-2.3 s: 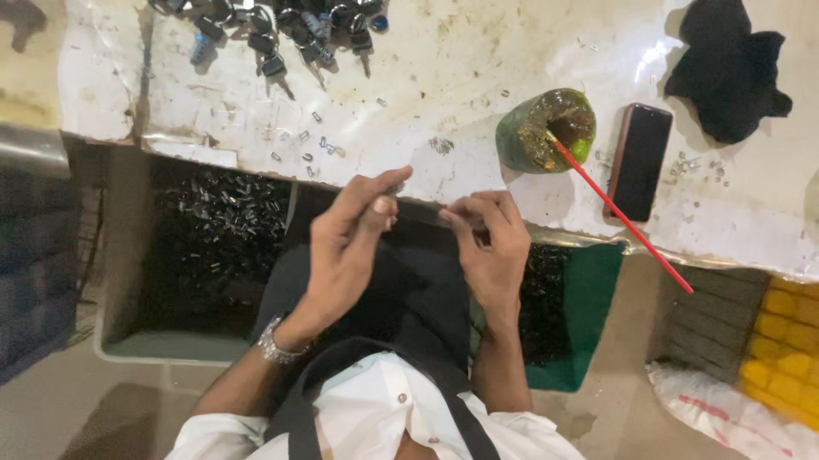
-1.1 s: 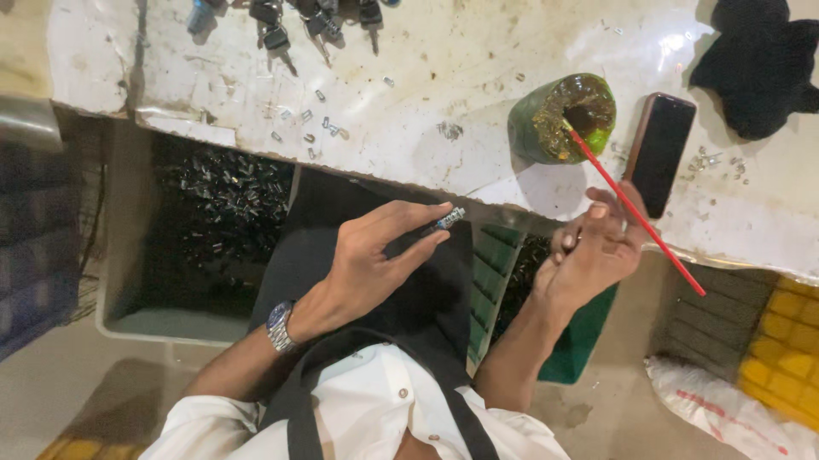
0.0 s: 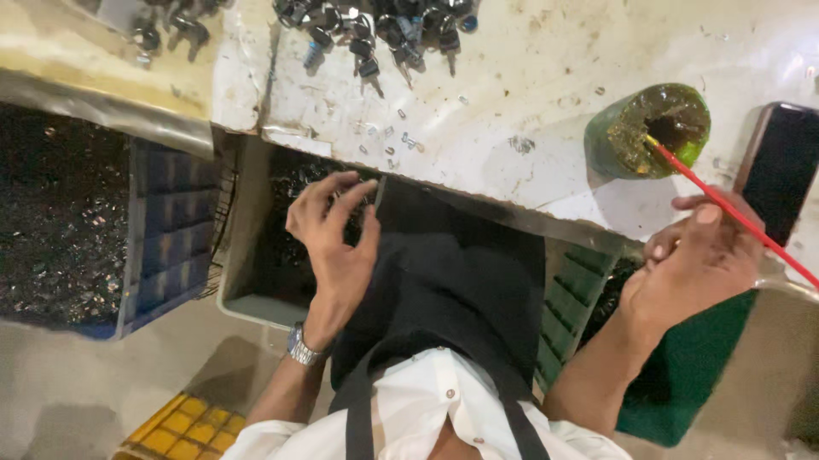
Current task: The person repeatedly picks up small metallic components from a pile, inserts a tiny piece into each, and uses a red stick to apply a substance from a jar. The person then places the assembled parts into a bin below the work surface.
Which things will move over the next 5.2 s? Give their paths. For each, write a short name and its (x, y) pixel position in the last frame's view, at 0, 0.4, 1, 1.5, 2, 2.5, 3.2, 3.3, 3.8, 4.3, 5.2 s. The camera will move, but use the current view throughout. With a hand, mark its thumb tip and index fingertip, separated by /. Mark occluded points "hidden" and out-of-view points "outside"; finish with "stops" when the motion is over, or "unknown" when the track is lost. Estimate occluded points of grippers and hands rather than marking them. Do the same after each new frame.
red-handled brush: (735, 212) (756, 226) (756, 226) (756, 226) (756, 226) (756, 226) (761, 243) (799, 263) (646, 244) (758, 224) (758, 224)
lock cylinder with black key: hidden hidden hidden (324, 57) (461, 183) (505, 222) (509, 220) (507, 220) (499, 208) hidden hidden
left hand: (377, 205)/(375, 181) (397, 73)/(371, 57) (301, 187)/(303, 165) (326, 74)/(313, 57) (460, 201)/(457, 170) (502, 236)/(500, 206) (501, 237)/(502, 207) (503, 235)/(504, 205) (500, 223)/(497, 192) (375, 200)/(377, 182) (437, 148)/(426, 121)
right hand: (706, 208)/(708, 199) (564, 222)/(568, 215) (507, 178)/(522, 139) (536, 167)/(544, 154) (560, 185)/(566, 162) (527, 222)/(538, 216) (735, 231)/(753, 221) (770, 255)/(775, 244) (677, 252)/(672, 246) (663, 199)/(668, 196) (528, 187)/(532, 174)

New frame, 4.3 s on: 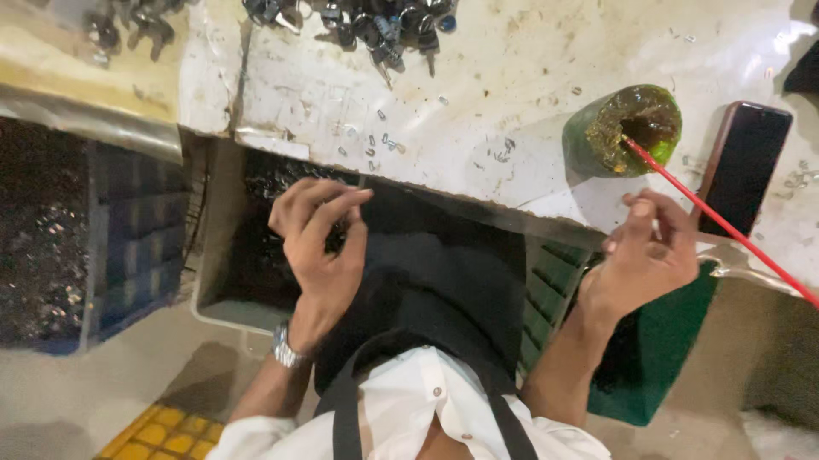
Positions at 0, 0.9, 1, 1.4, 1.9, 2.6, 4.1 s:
lock cylinder with black key: hidden (410, 134) (433, 165) (476, 206) (497, 219) (469, 189) hidden
left hand: (355, 203)/(358, 184) (418, 149)/(407, 122) (436, 177)/(423, 150) (478, 219)/(468, 193) (484, 236)/(481, 217) (471, 205)/(466, 177) (398, 92)/(414, 56)
right hand: (638, 196)/(642, 192) (508, 186)/(513, 173) (509, 184)/(513, 170) (524, 208)/(528, 195) (506, 223)/(521, 216) (713, 239)/(708, 230) (488, 216)/(501, 187)

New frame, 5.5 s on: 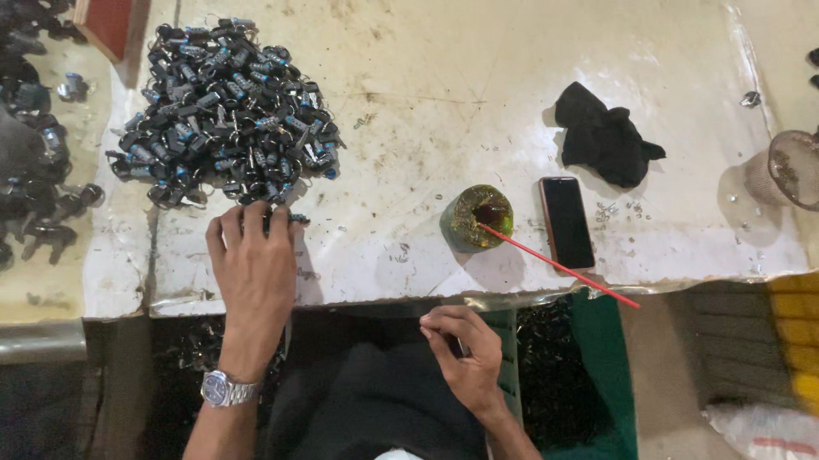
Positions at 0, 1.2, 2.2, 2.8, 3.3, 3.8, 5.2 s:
red-handled brush: (558, 266) (558, 266) (558, 266) (558, 266) (585, 283) (504, 315) (504, 288)
lock cylinder with black key: hidden (426, 319) (419, 308) (407, 313) (362, 292) (391, 305) hidden
lock cylinder with black key: hidden (261, 228) (261, 228) (261, 228) (261, 228) (261, 228) (316, 304)
left hand: (297, 226)/(279, 208) (424, 331)/(428, 324) (414, 332)/(422, 310) (396, 325)/(402, 300) (365, 303)/(356, 281) (392, 319)/(384, 297) (322, 309)/(306, 290)
right hand: (427, 328)/(429, 320) (437, 322)/(441, 313) (433, 319)/(436, 308) (462, 301)/(465, 293) (606, 282)/(583, 275) (562, 318)/(547, 315) (412, 275)/(412, 264)

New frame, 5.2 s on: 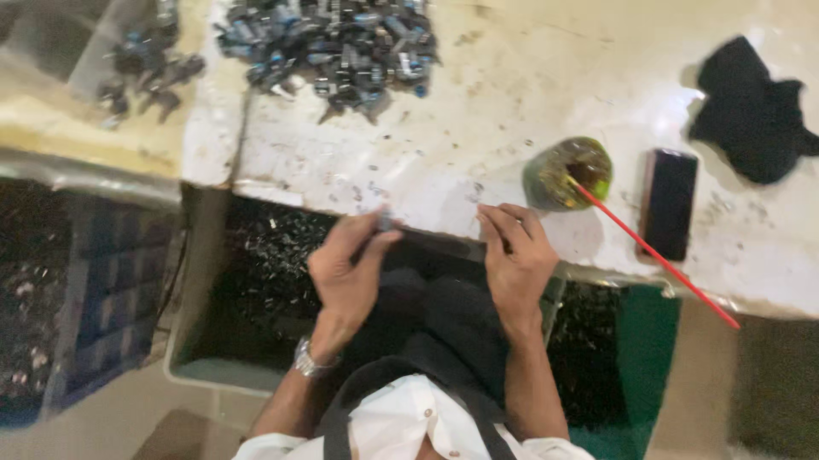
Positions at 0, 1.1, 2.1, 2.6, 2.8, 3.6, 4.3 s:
red-handled brush: (654, 253) (654, 253) (576, 266) (658, 252) (647, 251) stops
lock cylinder with black key: (385, 222) (463, 230) (440, 237) (342, 238) hidden hidden hidden
lock cylinder with black key: hidden hidden hidden hidden hidden (354, 118) (397, 234)
left hand: (389, 229)/(378, 206) (450, 260)/(452, 234) (443, 251)/(438, 224) (357, 248)/(350, 225) (367, 215)/(369, 195) (384, 139)/(375, 117) (408, 235)/(407, 215)
right hand: (485, 219)/(487, 207) (484, 239)/(491, 227) (585, 273)/(573, 265) (643, 239)/(639, 235) (582, 229)/(583, 222) (457, 237)/(472, 205) (463, 260)/(460, 247)

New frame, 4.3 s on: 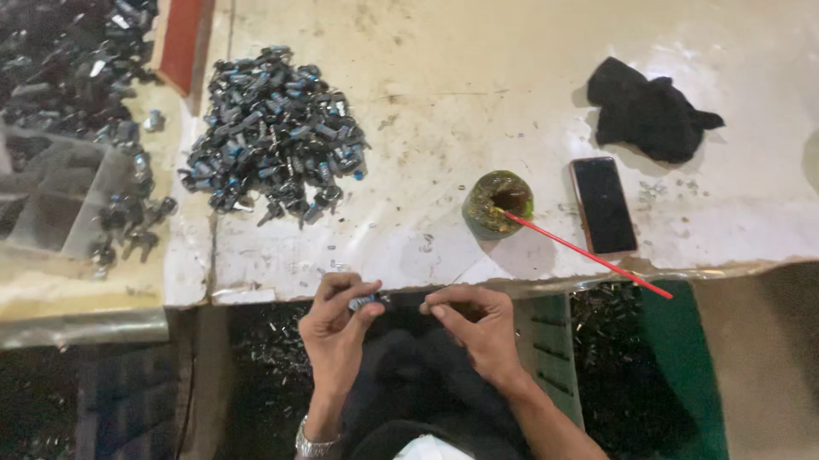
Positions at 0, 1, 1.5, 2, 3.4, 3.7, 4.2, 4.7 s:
red-handled brush: (587, 254) (587, 254) (587, 254) (585, 274) (561, 269) (561, 269) (561, 269) (594, 281)
lock cylinder with black key: (366, 302) (420, 307) (439, 305) (411, 293) hidden hidden hidden hidden
lock cylinder with black key: hidden hidden hidden hidden (401, 295) (429, 302) stops
left hand: (377, 300)/(371, 282) (417, 316)/(419, 306) (437, 321)/(436, 292) (415, 306)/(409, 282) (404, 308)/(392, 284) (428, 319)/(415, 294) (429, 322)/(421, 298) (428, 316)/(419, 291)
right hand: (437, 310)/(431, 298) (434, 313)/(434, 301) (485, 289)/(486, 279) (587, 276)/(577, 271) (433, 286)/(433, 270) (446, 302)/(449, 293) (449, 309)/(453, 299) (596, 279)/(596, 269)

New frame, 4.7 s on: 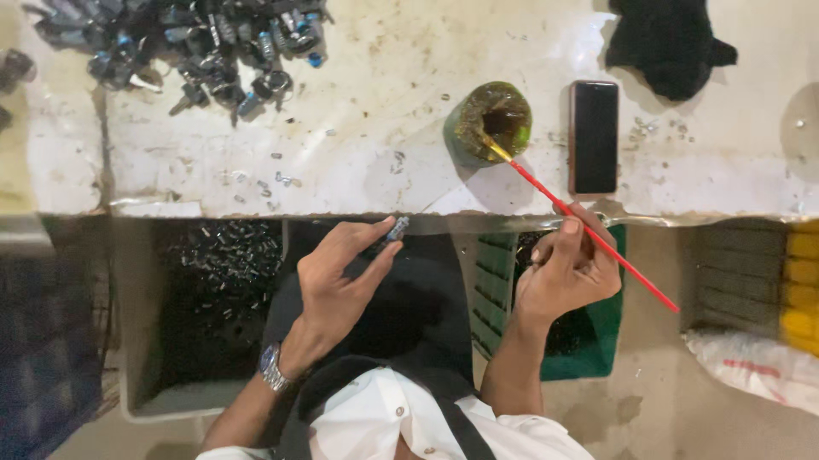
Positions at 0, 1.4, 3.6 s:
red-handled brush: (580, 222) (577, 185) (528, 184)
left hand: (393, 244)/(386, 216) (249, 247)/(227, 221) unknown
right hand: (577, 218)/(578, 207) (542, 175)/(536, 173) (403, 207)/(411, 190)

